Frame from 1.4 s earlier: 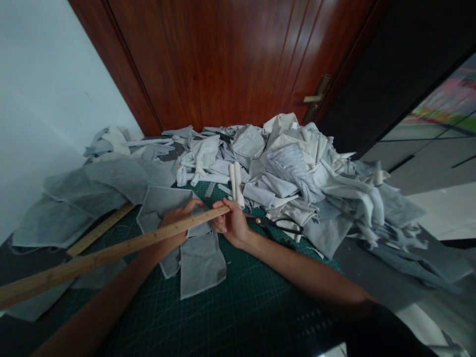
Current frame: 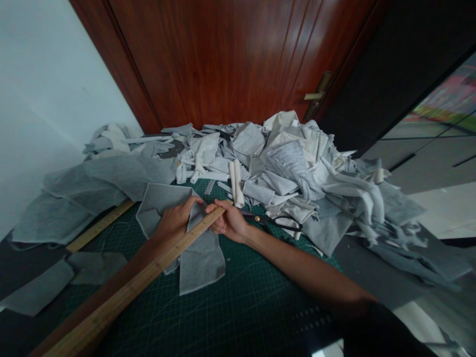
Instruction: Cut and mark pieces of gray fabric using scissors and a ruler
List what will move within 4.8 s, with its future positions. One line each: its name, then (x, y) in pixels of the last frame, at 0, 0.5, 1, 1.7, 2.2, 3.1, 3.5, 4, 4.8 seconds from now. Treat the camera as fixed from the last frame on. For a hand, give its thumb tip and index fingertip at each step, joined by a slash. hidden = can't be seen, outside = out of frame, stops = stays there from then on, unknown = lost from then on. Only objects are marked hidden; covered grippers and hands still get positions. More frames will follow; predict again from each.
light wooden ruler: (150, 273) (150, 275) (153, 276) (141, 213) (141, 230) (150, 229) (151, 233) (150, 234) (154, 234)
left hand: (209, 221)/(202, 205) (209, 221)/(203, 206) (205, 222)/(201, 205) (202, 217)/(203, 205) (195, 212)/(201, 204) stops
right hand: (213, 199)/(207, 212) (213, 199)/(206, 212) (213, 202)/(205, 213) (215, 197)/(204, 203) (212, 201)/(202, 208) (206, 203)/(191, 211) (202, 206)/(187, 215) (200, 211)/(184, 220) (200, 213)/(189, 215)

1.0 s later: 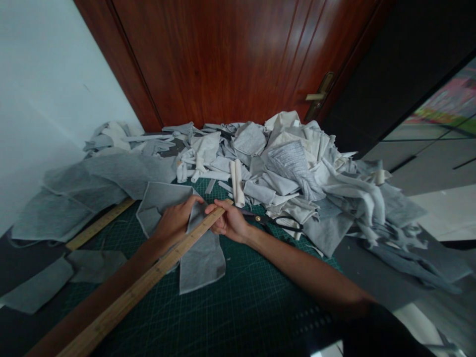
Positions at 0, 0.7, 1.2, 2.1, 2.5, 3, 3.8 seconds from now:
light wooden ruler: (153, 275) (141, 211) (142, 228) (150, 227) (151, 231) (150, 233) (154, 232)
left hand: (205, 221)/(202, 204) (202, 216)/(203, 205) (195, 211)/(201, 203) stops
right hand: (213, 201)/(206, 212) (216, 196)/(205, 202) (213, 200)/(203, 207) (207, 203)/(191, 210) (203, 205)/(188, 214) (200, 210)/(184, 219) (201, 212)/(189, 214)

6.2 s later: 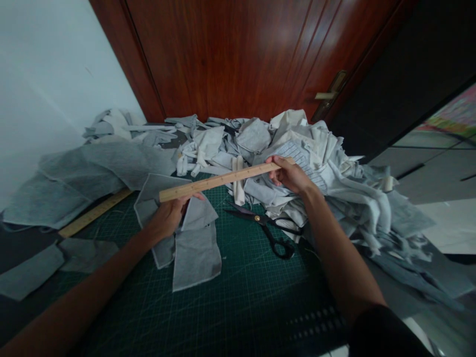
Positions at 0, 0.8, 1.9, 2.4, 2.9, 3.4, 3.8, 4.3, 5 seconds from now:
light wooden ruler: (221, 179) (227, 173) (175, 182) (182, 185) stops
small light gray fabric scrap: (259, 191) (259, 191) (259, 191) (259, 191) (259, 191) (259, 191) (259, 191) (255, 184) (236, 216)
left hand: (187, 196)/(200, 201) (177, 182)/(174, 192) (159, 180)/(164, 198) (171, 179)/(176, 198) (180, 190)/(194, 203) (196, 203)/(201, 218) (205, 217)/(212, 219) (203, 214)/(212, 214) (222, 227)/(230, 211)
right hand: (274, 158)/(267, 163) (271, 165)/(264, 161) (261, 195)/(258, 194) (282, 240)/(276, 229) (264, 233)/(266, 231) (199, 281)/(193, 262) (225, 242)/(220, 237) (265, 176)/(258, 173) (249, 223)/(241, 212)

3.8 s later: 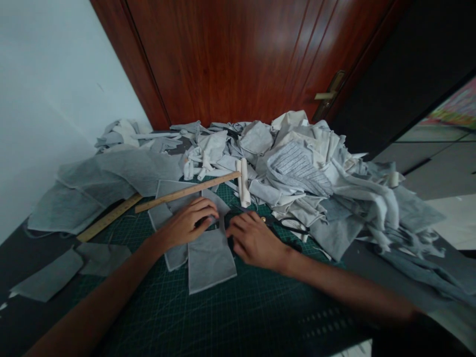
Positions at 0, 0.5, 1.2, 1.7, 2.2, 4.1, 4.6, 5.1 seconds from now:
gray cut fabric piece with pointed end: (209, 248) (211, 243) (216, 245) (195, 230) hidden (224, 197) (224, 197) hidden
small light gray fabric scrap: (264, 190) (261, 184) (244, 216) (236, 207) (255, 186) (247, 168) stops
large gray fabric sheet: (100, 180) (100, 180) (100, 180) (100, 180) (100, 180) (112, 170) (121, 175) (175, 226)
left hand: (213, 218)/(219, 220) (211, 216)/(219, 215) (230, 227)/(237, 212) (205, 217)/(209, 215) unknown
right hand: (233, 242)/(228, 238) (269, 176)/(262, 174) (256, 223)/(248, 212) (239, 228)/(231, 219) (266, 184)/(261, 183) (249, 221)/(233, 215) (225, 281)/(220, 206) (219, 293)/(230, 203)

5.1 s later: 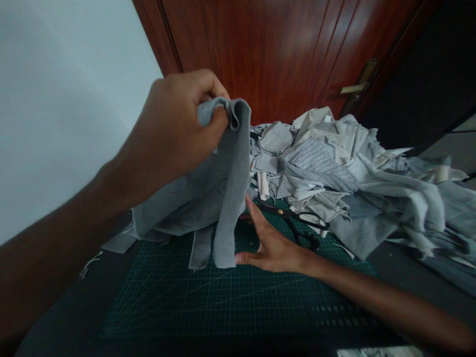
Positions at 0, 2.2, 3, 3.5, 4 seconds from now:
large gray fabric sheet: (205, 193) (157, 251) (200, 254) (181, 256) (169, 256)
left hand: (221, 109)/(227, 114) (183, 114)/(176, 108) (199, 260)/(209, 244) unknown
right hand: (235, 254)/(247, 190) (287, 191)/(287, 200) (286, 211)/(288, 215) (262, 249)/(243, 247) (256, 260)/(230, 256)

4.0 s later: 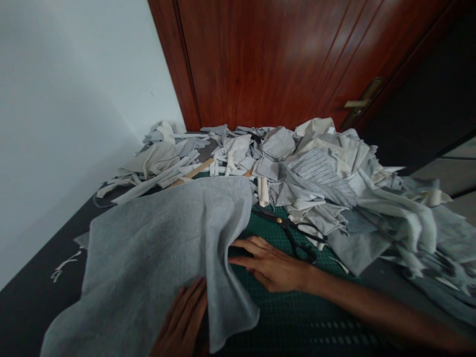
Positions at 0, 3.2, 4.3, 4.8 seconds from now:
large gray fabric sheet: (160, 263) (215, 297) (213, 143) (206, 242)
right hand: (252, 271)/(226, 265) (243, 255)/(241, 253) (268, 115)/(267, 105) (297, 219)/(289, 198)

